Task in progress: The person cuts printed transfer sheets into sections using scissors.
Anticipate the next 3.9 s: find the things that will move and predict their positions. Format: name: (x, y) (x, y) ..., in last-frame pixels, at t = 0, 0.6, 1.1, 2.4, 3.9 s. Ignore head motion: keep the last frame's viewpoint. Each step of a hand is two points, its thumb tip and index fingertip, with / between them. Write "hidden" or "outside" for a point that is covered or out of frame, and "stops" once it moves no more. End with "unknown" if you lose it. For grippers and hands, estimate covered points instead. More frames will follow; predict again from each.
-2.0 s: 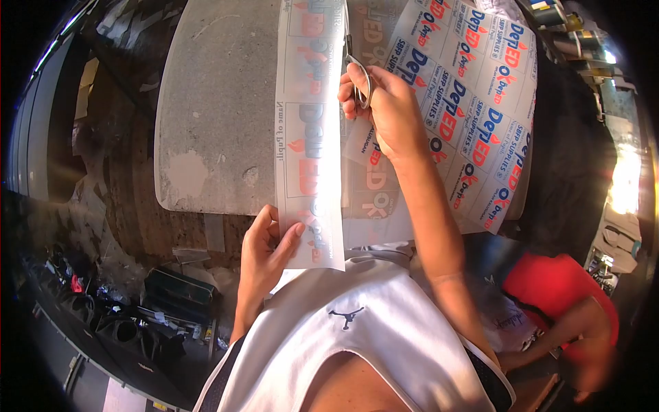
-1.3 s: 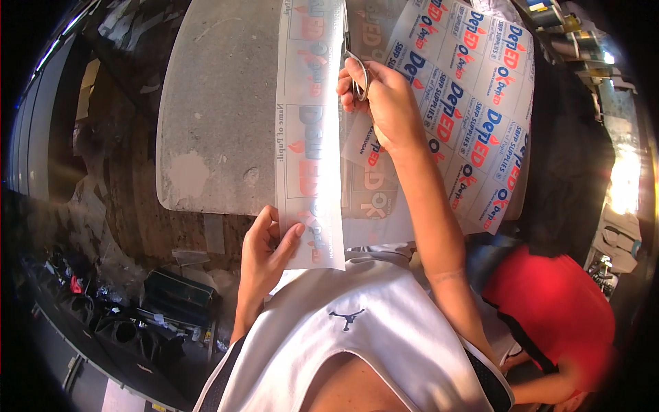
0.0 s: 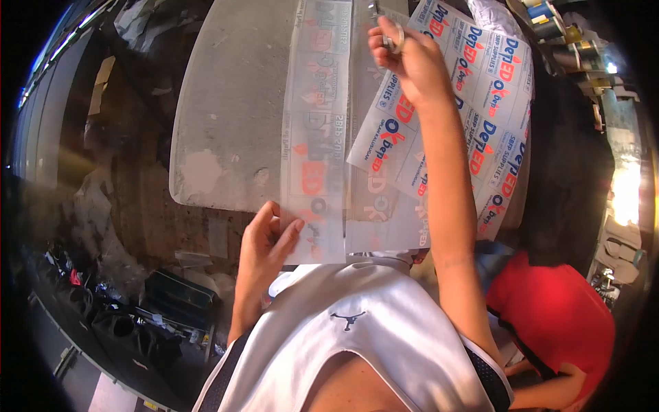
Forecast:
metal scissors: (379, 19) (451, 138) (369, 177) (416, 228) (405, 171)
large printed transfer sheet: (458, 113) (458, 113) (448, 131) (468, 140) (433, 109)
narrow printed transfer strip: (315, 129) (326, 107) (315, 87) (354, 74) (364, 38)
left hand: (301, 222)/(291, 227) (302, 179)/(288, 176) (302, 118)/(295, 78) (358, 137)/(351, 91) (346, 81)/(339, 88)
right hand: (385, 21)/(375, 37) (448, 165)/(441, 169) (350, 225)/(392, 202) (413, 243)/(444, 237) (424, 194)/(441, 179)

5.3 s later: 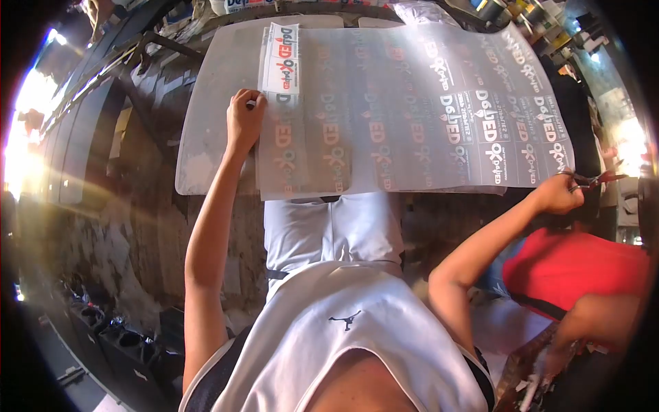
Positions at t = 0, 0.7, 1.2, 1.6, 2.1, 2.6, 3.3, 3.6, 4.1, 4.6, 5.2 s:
metal scissors: (594, 181) (362, 223) (336, 242) (319, 229) (312, 218) (310, 211) (309, 215) (308, 216) (307, 210) (305, 200) (301, 196)
large printed transfer sheet: (407, 111) (378, 114) (369, 120) (364, 118) (365, 120) (360, 128) stops
left hand: (262, 98)/(260, 99) (262, 104)/(255, 100) (289, 171)/(294, 149) (294, 178)/(296, 155) (285, 168)/(295, 152) (291, 171)/(294, 146) (301, 177)/(293, 138) unknown
right hand: (571, 168)/(573, 187) (372, 258)/(359, 256) (344, 275)/(339, 282) (324, 264)/(321, 272) (315, 249)/(313, 260) (311, 240)/(309, 252) (308, 244)/(306, 252) (306, 245)/(307, 254) (306, 244)/(306, 252) (304, 229)/(304, 242) (299, 220)/(296, 232)

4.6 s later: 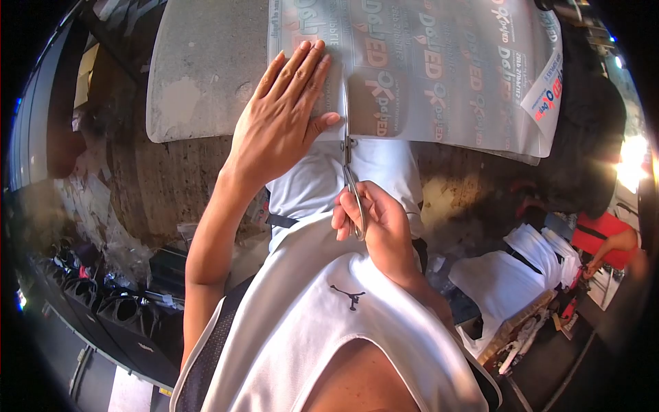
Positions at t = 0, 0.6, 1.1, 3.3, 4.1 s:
metal scissors: (347, 150) (343, 144) (346, 138) (343, 109) (342, 96)
right hand: (347, 194)/(344, 211) (341, 183)/(332, 196) (341, 177)/(344, 193) (341, 144)/(340, 165) (343, 135)/(344, 159)

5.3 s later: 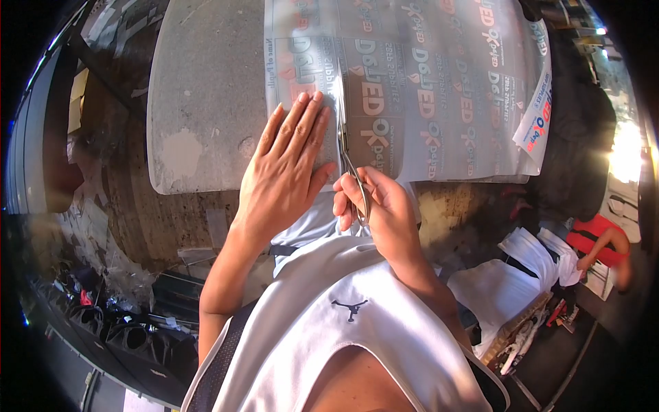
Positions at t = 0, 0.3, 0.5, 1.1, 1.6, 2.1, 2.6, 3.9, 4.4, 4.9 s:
metal scissors: (343, 139) (341, 134) (340, 130) (340, 117) (339, 103) (340, 98) (339, 87) (337, 70) stops

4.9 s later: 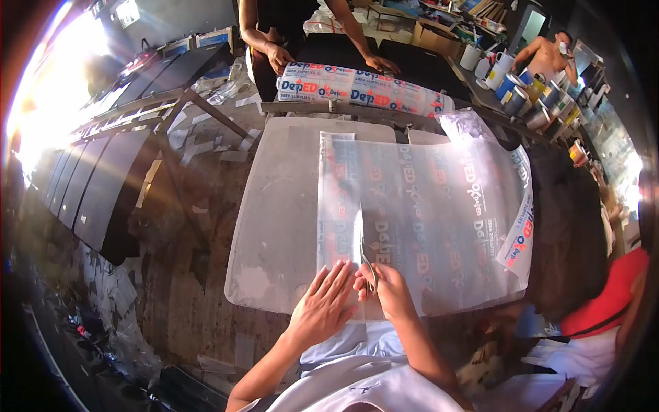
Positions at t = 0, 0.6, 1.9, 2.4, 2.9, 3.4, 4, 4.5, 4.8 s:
metal scissors: (362, 247) (363, 247) (365, 248) (370, 235) (371, 254) (371, 256) (366, 250) stops

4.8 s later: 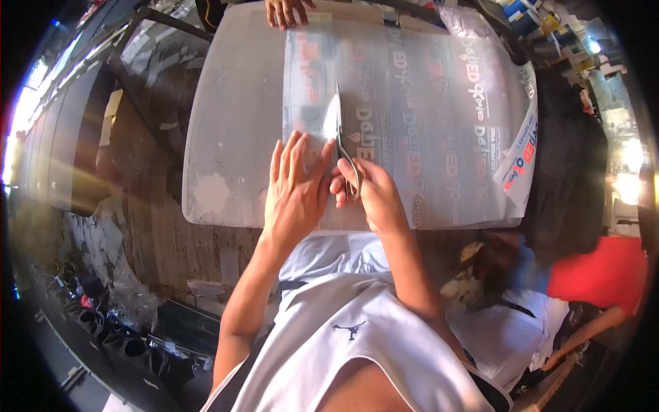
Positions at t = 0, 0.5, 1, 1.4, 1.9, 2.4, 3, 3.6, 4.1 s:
metal scissors: (340, 141) (338, 136) (338, 128) (338, 118) (337, 109) (338, 99) (337, 92) (337, 83) (337, 77)
left hand: (325, 177)/(331, 143) (325, 176)/(318, 138) unknown
right hand: (344, 160)/(336, 176) (343, 156)/(336, 173) (341, 147)/(335, 164) (341, 137)/(333, 154) (340, 125)/(330, 142) (339, 113)/(330, 129) (341, 104)/(333, 123) (340, 97)/(333, 115) (342, 89)/(336, 107)

